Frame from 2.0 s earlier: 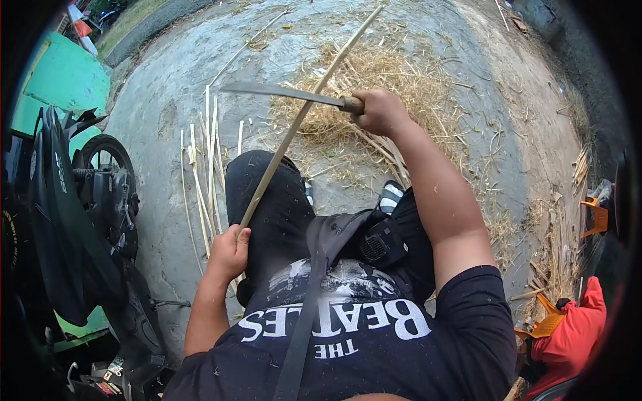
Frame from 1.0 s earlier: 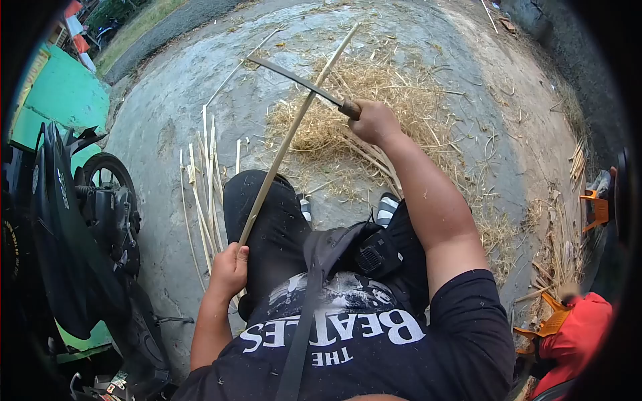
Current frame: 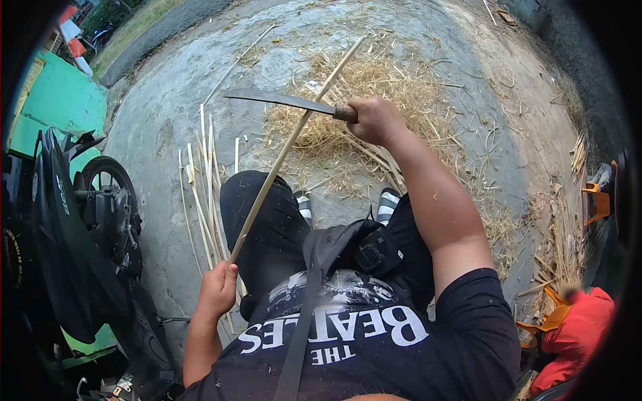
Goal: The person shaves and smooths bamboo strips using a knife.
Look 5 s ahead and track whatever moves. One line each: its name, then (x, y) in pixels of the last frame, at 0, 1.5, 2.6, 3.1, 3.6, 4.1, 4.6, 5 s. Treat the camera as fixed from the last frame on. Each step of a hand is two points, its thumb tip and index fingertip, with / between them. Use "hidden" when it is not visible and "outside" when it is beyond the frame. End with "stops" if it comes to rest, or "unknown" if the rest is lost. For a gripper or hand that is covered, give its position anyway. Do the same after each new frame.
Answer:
long knife with wooden handle: (298, 102) (293, 117) (306, 96) (287, 111) (306, 92) (305, 98) (287, 127) (287, 126)
long bamboo strip: (290, 141) (294, 154) (292, 151) (286, 142) (291, 149) (282, 157) stops
left hand: (235, 264)/(229, 280) (244, 266)/(236, 278) (245, 265)/(236, 276) (242, 268)/(235, 280) (242, 270)/(234, 282) (231, 280)/(225, 291) (226, 282)/(220, 293) (225, 283)/(220, 294)

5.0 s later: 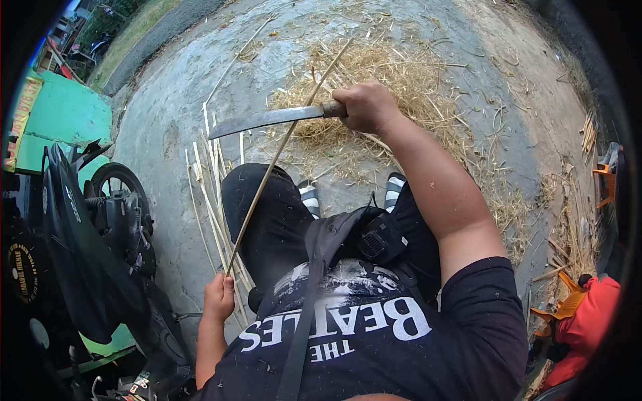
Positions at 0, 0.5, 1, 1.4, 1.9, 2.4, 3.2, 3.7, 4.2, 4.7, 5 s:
long knife with wooden handle: (281, 116) (315, 65) (317, 59) (328, 56) (325, 53) (322, 65) (301, 107) (308, 93) (325, 58) (466, 63) (488, 203)
long bamboo strip: (281, 148) (283, 147) (280, 143) (282, 145) (278, 143) (281, 152) (284, 140) (288, 138) (288, 133) (289, 135) (292, 130)
left hand: (230, 275)/(227, 286) (230, 269)/(226, 281) (231, 267)/(225, 279) (229, 268)/(224, 280) (221, 270)/(219, 283) (216, 275)/(210, 287) (218, 268)/(218, 280) (219, 265)/(219, 277) (223, 260)/(224, 277) (221, 262)/(223, 275) (224, 251)/(228, 261)
right hand: (342, 109)/(343, 105) (359, 93)/(360, 93) (362, 83)/(369, 86) (373, 83)/(376, 83) (372, 81)/(377, 83) (370, 85)/(375, 87) (360, 91)/(366, 91) (369, 85)/(370, 83) (377, 77)/(380, 76) (490, 114)/(495, 109) (474, 251)/(479, 253)

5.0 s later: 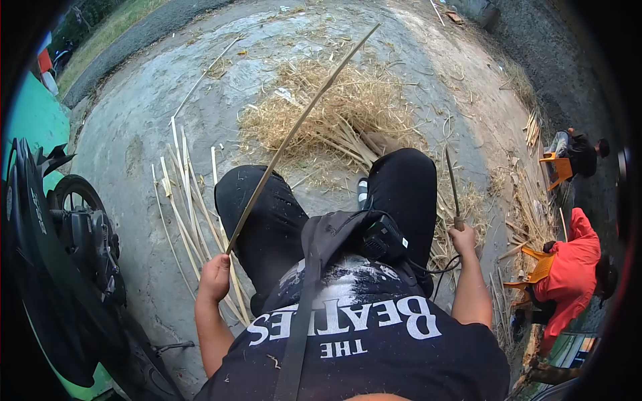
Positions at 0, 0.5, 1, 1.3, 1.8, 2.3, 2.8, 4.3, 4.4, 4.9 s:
long knife with wooden handle: (453, 188) (460, 221) (563, 114) (594, 204) (461, 153) (313, 69) (263, 148) (259, 145) (271, 110) (266, 124)
long bamboo strip: (292, 132) (288, 124) (286, 127) (290, 113) (265, 126) (261, 128) (280, 124) (279, 128) stops
left hand: (225, 255)/(225, 269) (229, 243)/(228, 255) (227, 242)/(225, 257) (230, 234)/(229, 249) (228, 235)/(232, 251) (232, 230)/(234, 244) (252, 222)/(240, 233) (259, 222)/(249, 233) stops
right hand: (449, 229)/(453, 231) (464, 251)/(469, 248) (580, 154)/(582, 146) (564, 229)/(565, 227) (457, 183)/(459, 185) (359, 106)/(359, 96) (317, 150)/(317, 142) (310, 135)/(312, 132) (315, 123)/(317, 121) (316, 129)/(315, 127)

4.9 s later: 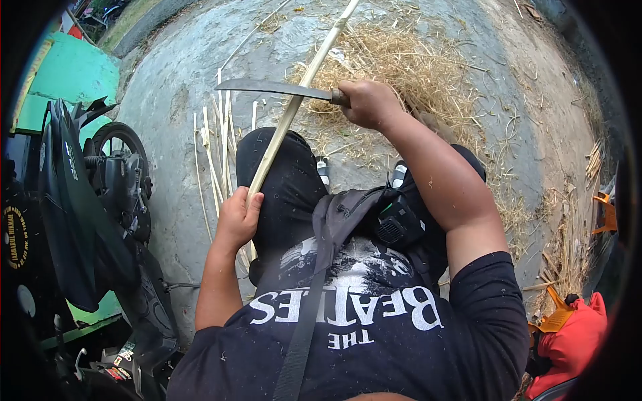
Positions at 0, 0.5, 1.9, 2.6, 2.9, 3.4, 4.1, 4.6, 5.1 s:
long knife with wooden handle: (287, 89) (278, 106) (294, 107) (286, 113) (277, 128) (294, 86) (290, 91) (277, 113) (317, 62)
long bamboo strip: (298, 96) (302, 100) (284, 96) (300, 102) (303, 102) stops
left hand: (261, 194)/(251, 203) (262, 196)/(251, 204) (240, 215)/(237, 219) (255, 219)/(248, 230) (258, 216)/(250, 226) stops
right hand: (345, 101)/(345, 98) (340, 108)/(341, 103) (358, 109)/(363, 101) (348, 125)/(349, 114) (343, 135)/(339, 126) (349, 107)/(347, 101) (348, 107)/(347, 101) (342, 113)/(340, 107) (360, 93)/(360, 89)

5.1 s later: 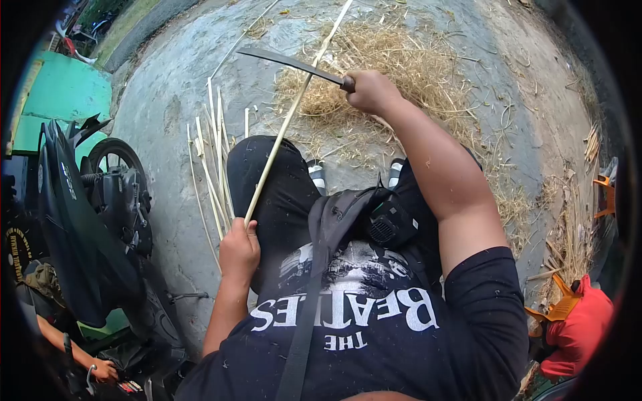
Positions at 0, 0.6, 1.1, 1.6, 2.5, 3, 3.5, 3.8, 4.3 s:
long knife with wooden handle: (302, 66) (293, 70) (292, 70) (284, 104) (315, 62) (340, 38) (321, 51) (304, 80) (325, 45)
long bamboo strip: (294, 108) (297, 102) (304, 100) (304, 115) (302, 116) (305, 115) (300, 116) (304, 114) (309, 113)
left hand: (253, 222)/(245, 232) (250, 222)/(244, 231) (247, 226)/(241, 231) (243, 241)/(236, 247) (243, 238)/(236, 242) (241, 237)/(236, 240) (241, 237)/(236, 241) (245, 237)/(239, 239) (250, 230)/(240, 242)
right hand: (348, 94)/(347, 90) (349, 94)/(345, 88) (349, 90)/(350, 88) (353, 105)/(348, 100) (367, 88)/(363, 84) (381, 73)/(379, 70) (369, 82)/(366, 76) (367, 95)/(362, 90) (376, 77)/(373, 73)

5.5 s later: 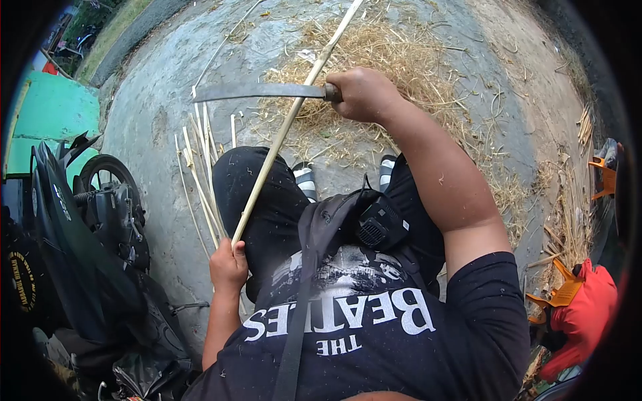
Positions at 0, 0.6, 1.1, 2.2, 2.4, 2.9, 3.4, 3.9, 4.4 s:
long knife with wooden handle: (272, 90) (293, 59) (284, 69) (271, 99) (279, 84) (258, 113) (246, 127) (257, 139) (254, 135)
long bamboo strip: (291, 115) (285, 117) (281, 113) (285, 126) (288, 119) (278, 121) (280, 116) (288, 117) (290, 116)
right hand: (338, 99)/(338, 94) (345, 89)/(343, 84) (340, 88)/(340, 84) (335, 106)/(331, 100) (340, 98)/(336, 93) (317, 110)/(322, 108) (312, 121)/(313, 117) (318, 118)/(320, 112) (320, 117)/(321, 114)

